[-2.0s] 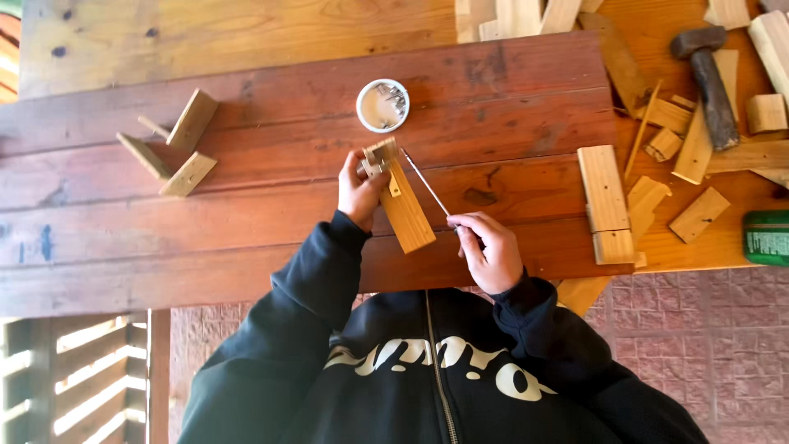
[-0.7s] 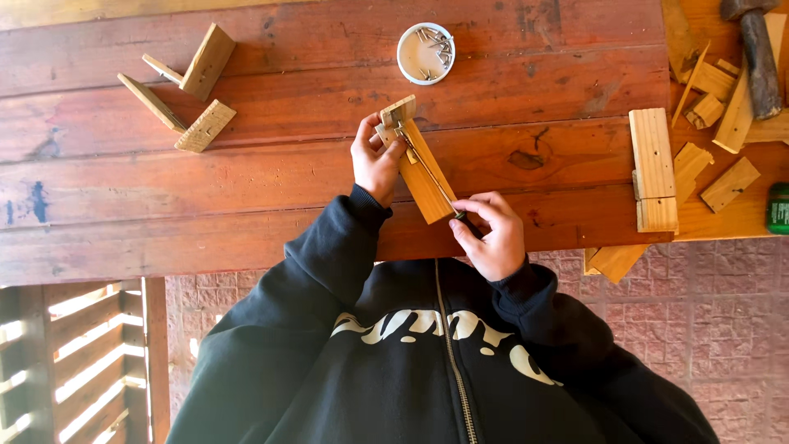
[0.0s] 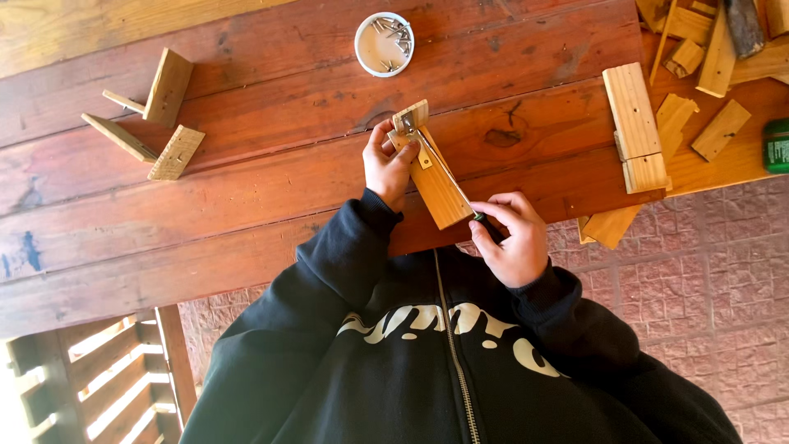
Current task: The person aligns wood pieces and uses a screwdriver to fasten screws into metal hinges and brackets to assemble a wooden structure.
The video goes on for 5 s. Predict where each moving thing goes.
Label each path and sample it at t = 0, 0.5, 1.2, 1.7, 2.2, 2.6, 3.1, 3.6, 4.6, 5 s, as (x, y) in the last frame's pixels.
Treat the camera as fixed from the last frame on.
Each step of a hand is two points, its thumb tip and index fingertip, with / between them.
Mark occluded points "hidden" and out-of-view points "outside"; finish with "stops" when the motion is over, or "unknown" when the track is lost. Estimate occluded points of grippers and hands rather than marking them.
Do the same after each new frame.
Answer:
L-shaped wooden assembly with one long arm: (433, 170) (441, 167) (439, 157) (437, 154) (435, 156) (433, 155) (427, 153) stops
left hand: (417, 142)/(403, 123) (427, 139)/(413, 119) (421, 130)/(408, 110) (420, 128)/(408, 109) (417, 127)/(402, 109) (410, 127)/(396, 109) (406, 127)/(392, 107) (405, 128)/(390, 108) (405, 129)/(391, 109) (402, 130)/(385, 112)
right hand: (474, 220)/(473, 205) (482, 220)/(481, 205) (477, 211)/(474, 194) (473, 211)/(473, 194) (471, 207)/(474, 189) (473, 196)/(464, 195) (456, 206)/(462, 190) (456, 208)/(462, 195) (464, 205)/(469, 192) (461, 197)/(465, 195)

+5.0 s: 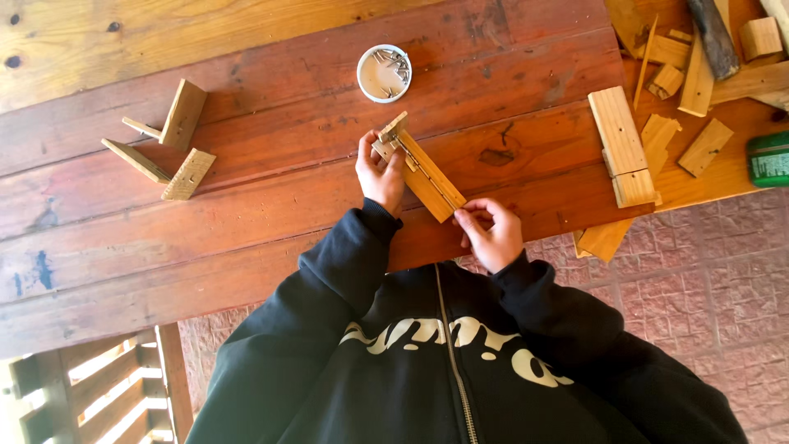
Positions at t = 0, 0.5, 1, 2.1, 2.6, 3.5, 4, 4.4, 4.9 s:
screwdriver with black and green handle: (446, 200) (449, 202) (456, 201) (457, 193) (456, 198) (487, 183) (532, 170) (561, 157) (561, 150)
L-shaped wooden assembly with one long arm: (422, 173) (427, 176) (432, 176) (432, 171) (435, 173) (463, 162) (503, 146) (505, 153) (427, 166)
left hand: (398, 152)/(383, 136) (404, 152)/(386, 136) (409, 148)/(392, 131) (412, 145)/(397, 130) (415, 149)/(400, 131) (443, 136)/(430, 118) (485, 120)/(471, 103) (484, 124)/(469, 111) (417, 172)/(401, 162)
right hand: (456, 214)/(459, 212) (456, 219)/(467, 213) (466, 215)/(479, 202) (477, 206)/(473, 211) (467, 218)/(476, 211) (505, 197)/(508, 193) (563, 180)/(560, 176) (578, 174)/(588, 158) (443, 210)/(441, 170)

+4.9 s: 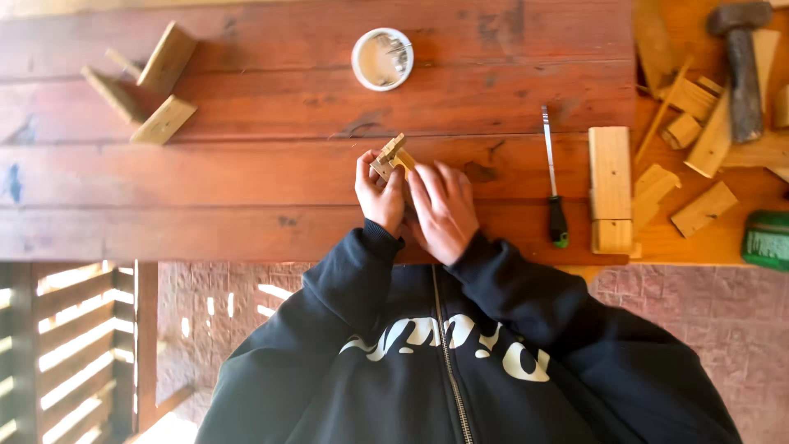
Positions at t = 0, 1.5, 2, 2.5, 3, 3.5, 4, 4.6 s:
L-shaped wooden assembly with one long arm: (404, 166) (161, 185) (161, 182) (156, 182) (159, 180) (159, 176) (157, 173) (152, 161)
left hand: (397, 170)/(382, 156) (135, 203)/(132, 192) (116, 190)/(121, 190) (106, 190)/(110, 187) (114, 192)/(109, 155) (119, 195)/(126, 179) (120, 192)/(130, 177) (127, 179)/(134, 168)
right hand: (409, 216)/(412, 176) (196, 210)/(180, 190) (173, 199)/(159, 192) (161, 196)/(155, 193) (150, 192)/(154, 196) (150, 193)/(150, 195) (150, 186)/(152, 188) (137, 171)/(141, 173)

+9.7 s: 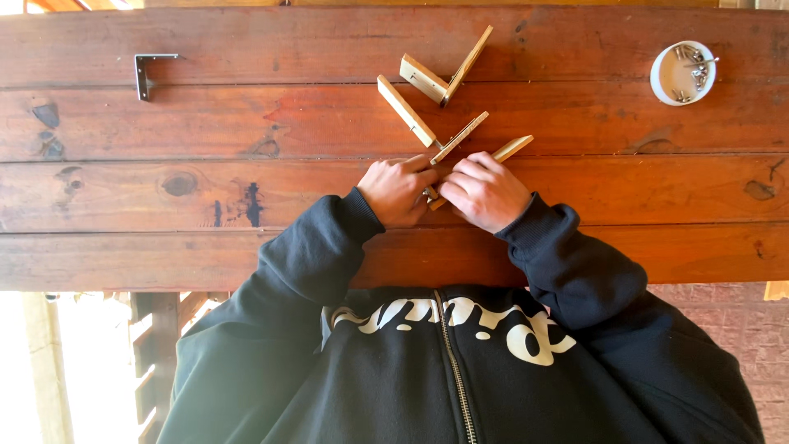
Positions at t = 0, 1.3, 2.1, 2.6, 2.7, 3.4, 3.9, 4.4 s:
left hand: (424, 200)/(427, 185) (421, 201)/(429, 181) (424, 190)/(426, 184) (424, 177)/(430, 179) (425, 178)/(430, 178) (388, 188)/(396, 162) (379, 231)/(379, 210) (385, 263)/(379, 233)
right hand: (447, 189)/(445, 192) (453, 192)/(443, 188) (459, 187)/(447, 187) (456, 184)/(449, 184) (456, 183)/(449, 183) (467, 188)/(457, 185) (470, 229)/(468, 227) (422, 268)/(420, 267)

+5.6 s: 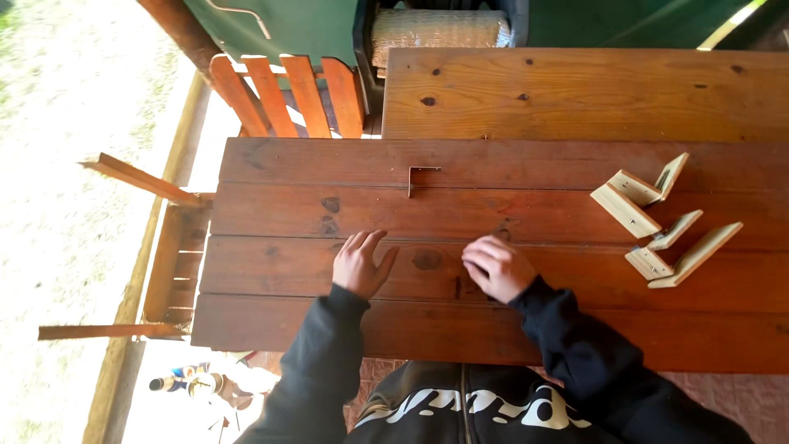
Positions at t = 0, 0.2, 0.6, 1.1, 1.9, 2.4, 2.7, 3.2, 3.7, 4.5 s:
metal L-bracket: (413, 171) (413, 171) (419, 180) (482, 213) outside outside outside outside outside outside
left hand: (396, 249)/(385, 231) (405, 207)/(398, 196) (414, 203)/(405, 203) (456, 235)/(455, 234) (774, 396)/(759, 396) outside outside outside outside outside
right hand: (465, 261)/(463, 259) (451, 219)/(449, 211) (443, 189)/(445, 189) (498, 228)/(505, 233) outside outside outside outside outside outside

